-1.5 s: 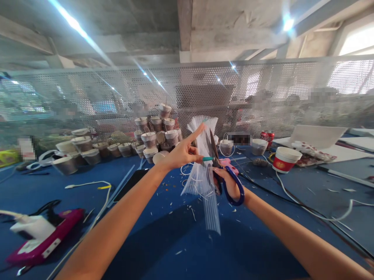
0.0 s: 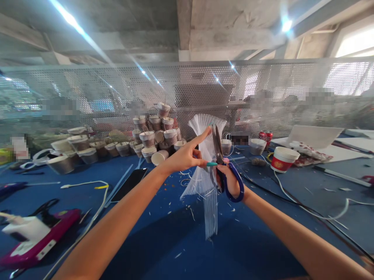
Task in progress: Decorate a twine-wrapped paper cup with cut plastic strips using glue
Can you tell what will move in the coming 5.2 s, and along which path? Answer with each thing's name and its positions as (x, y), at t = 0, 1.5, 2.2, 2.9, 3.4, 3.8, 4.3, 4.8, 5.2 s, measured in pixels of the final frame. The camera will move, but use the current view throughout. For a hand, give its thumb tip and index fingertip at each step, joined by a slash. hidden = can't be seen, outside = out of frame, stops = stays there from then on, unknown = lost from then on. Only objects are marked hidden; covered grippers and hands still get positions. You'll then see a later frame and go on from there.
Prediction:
blue-handled scissors: (222, 165) (226, 159) (227, 162) (219, 185) (216, 193) stops
wide translucent ribbed plastic sheet: (201, 156) (205, 156) (200, 166) (192, 173) (189, 167) stops
narrow translucent plastic strip: (211, 205) (210, 207) (194, 176) (203, 151) (216, 159) (217, 159) (214, 161) (187, 195) (193, 189)
left hand: (209, 165)/(210, 125) (209, 168)/(212, 127) (192, 153)/(192, 118) (184, 150)/(180, 139) (192, 161)/(189, 153) (191, 162)/(189, 154) (198, 175)/(195, 176) (169, 161)/(160, 150) (170, 162)/(163, 152)
right hand: (215, 164)/(217, 178) (219, 160)/(221, 171) (216, 159)/(221, 169) (212, 177)/(209, 170) (215, 157)/(213, 156) (217, 158)/(216, 156) (218, 156)/(220, 161) (194, 182)/(191, 188) (200, 177)/(198, 179)

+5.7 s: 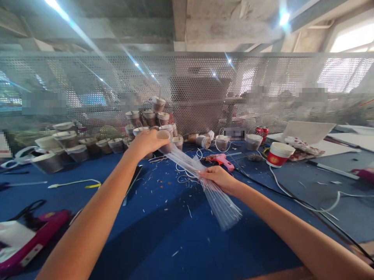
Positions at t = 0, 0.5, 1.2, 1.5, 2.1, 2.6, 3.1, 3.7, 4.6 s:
narrow translucent plastic strip: (213, 193) (201, 184) (223, 185) stops
twine-wrapped paper cup: (164, 142) (188, 144) (207, 162) (217, 176) (196, 177) (190, 174) stops
pink hot glue gun: (221, 160) (221, 160) (223, 158) (223, 152) (224, 150) (215, 148) (218, 157) (217, 159) (226, 155)
left hand: (171, 142)/(160, 137) (189, 143)/(189, 133) (214, 169)/(212, 149) (226, 176)/(216, 154) (203, 179)/(198, 166) (194, 171)/(193, 165) (192, 172)/(191, 164) (194, 173)/(193, 164) (196, 176)/(190, 163)
right hand: (198, 173)/(202, 177) (215, 155)/(215, 159) (219, 163)/(226, 160) (220, 159)/(225, 158) (220, 147)/(221, 157) (211, 156)/(223, 159) (217, 165)/(226, 168) (217, 167)/(225, 169) (221, 160)/(231, 159)

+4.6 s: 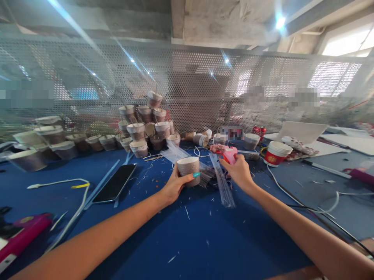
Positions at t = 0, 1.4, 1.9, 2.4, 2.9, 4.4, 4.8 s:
wide translucent ribbed plastic sheet: (179, 156) (179, 156) (179, 156) (179, 156) (192, 165) (210, 141) (204, 141)
narrow translucent plastic strip: (223, 182) (227, 162) (222, 170) (221, 167) (218, 170) (215, 162) (215, 165)
twine-wrapped paper cup: (189, 170) (185, 165) (178, 158) (175, 161) (167, 154) (193, 139) (182, 143)
pink hot glue gun: (227, 153) (242, 160) stops
left hand: (195, 175)/(188, 161) (189, 170)/(186, 156) (185, 158)/(182, 154) (179, 159)/(179, 159) (173, 155)/(172, 155) (200, 138)/(197, 138) (187, 144)/(186, 141)
right hand: (221, 158)/(231, 158) (226, 162)/(222, 156) (218, 167)/(211, 163) (220, 168)/(215, 162) (217, 175)/(213, 165) (225, 170)/(215, 165) (221, 168)/(214, 166)

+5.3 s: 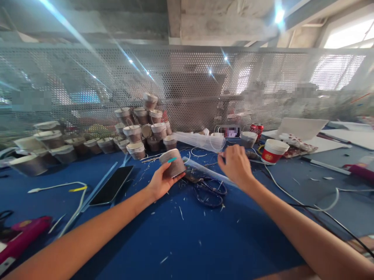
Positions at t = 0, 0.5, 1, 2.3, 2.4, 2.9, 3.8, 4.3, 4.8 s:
blue-handled scissors: (202, 187) (202, 187) (195, 184) (191, 163) (190, 165) (187, 168) (205, 162) (201, 163) (210, 165)
twine-wrapped paper cup: (173, 164) (174, 165) (172, 165) (173, 171) (174, 174) (178, 182) (174, 168) (175, 169) (177, 176)
left hand: (173, 164)/(177, 160) (173, 165)/(178, 161) (171, 164)/(175, 161) (174, 172)/(179, 164) (173, 176)/(181, 167) (177, 186)/(185, 175) (180, 176)/(171, 159) (182, 177)/(174, 159) (181, 183)/(180, 165)
right hand: (220, 159)/(226, 156) (233, 165)/(242, 160) (206, 198)/(205, 185) (206, 170)/(203, 172) (207, 172)/(203, 174) (206, 173)/(203, 173) (215, 155)/(212, 170) (221, 154)/(202, 164) (230, 149)/(205, 153)

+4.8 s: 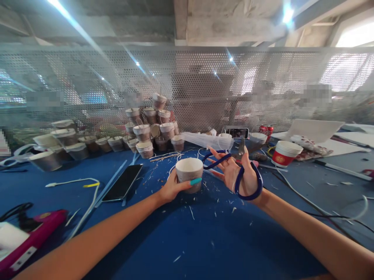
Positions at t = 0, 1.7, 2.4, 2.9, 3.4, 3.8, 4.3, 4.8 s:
blue-handled scissors: (237, 161) (228, 168) (237, 159) (244, 158) (229, 164) (225, 168) (224, 171) (224, 171)
twine-wrapped paper cup: (189, 174) (221, 205) (195, 164) (183, 151) (188, 164) (192, 168) stops
left hand: (194, 181)/(192, 164) (226, 207)/(232, 196) (201, 166)/(199, 160) (191, 157)/(183, 143) (195, 173)/(188, 157) (200, 178)/(191, 158) (202, 181)/(192, 162) (201, 182)/(192, 162)
right hand: (246, 148)/(219, 152) (234, 153)/(209, 156) (246, 148)/(225, 147) (233, 153)/(229, 164) (223, 164)/(230, 164) (221, 171)/(227, 166) (219, 173)/(226, 170) (221, 174)/(227, 171)

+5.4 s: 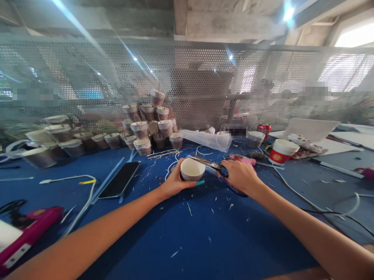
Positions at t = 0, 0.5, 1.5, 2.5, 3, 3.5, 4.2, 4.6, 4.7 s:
twine-wrapped paper cup: (192, 170) (193, 170) (189, 171) (186, 169) (188, 166) (186, 164) (191, 168) stops
left hand: (198, 184)/(193, 163) (198, 183)/(193, 162) (184, 168)/(194, 162) (186, 168)/(193, 159) (187, 167)/(189, 159) (195, 174)/(180, 153) (199, 180)/(190, 162) (198, 181)/(191, 162) (198, 183)/(191, 163)
right hand: (218, 172)/(223, 168) (217, 171)/(224, 168) (217, 170)/(224, 171) (212, 171)/(221, 172) (212, 171)/(222, 171) (211, 174)/(222, 173) (213, 172)/(225, 167) stops

